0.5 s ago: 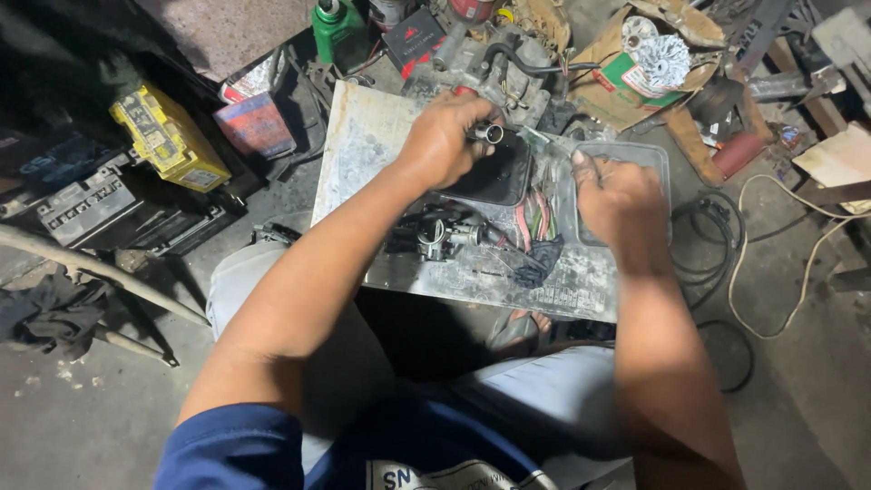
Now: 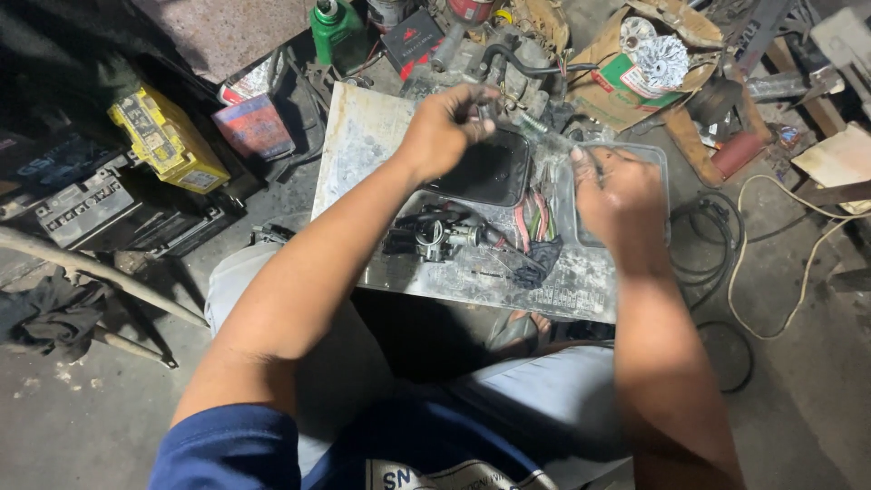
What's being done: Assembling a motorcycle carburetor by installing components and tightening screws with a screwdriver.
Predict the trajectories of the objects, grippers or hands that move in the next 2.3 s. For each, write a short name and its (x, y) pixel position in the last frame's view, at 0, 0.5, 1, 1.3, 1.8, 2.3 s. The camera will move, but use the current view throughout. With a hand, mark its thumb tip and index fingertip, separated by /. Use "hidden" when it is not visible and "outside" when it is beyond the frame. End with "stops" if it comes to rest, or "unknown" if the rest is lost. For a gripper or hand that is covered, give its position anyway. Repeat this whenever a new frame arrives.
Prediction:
metal throttle slide with needle: (486, 114) (489, 105) (488, 102) (491, 103) (488, 120) (480, 131)
small wire brush: (562, 143) (560, 128) (562, 129) (561, 130) (547, 145) (545, 147)
left hand: (489, 133)/(498, 99) (481, 115)/(495, 80) (474, 107)/(485, 84) (477, 108)/(486, 89) (486, 111)/(502, 102) (482, 113)/(490, 110)
right hand: (581, 159)/(590, 155) (580, 153)/(580, 144) (582, 153)/(578, 146) (580, 153)/(579, 144) (561, 162)/(567, 144) (561, 167)/(575, 148)

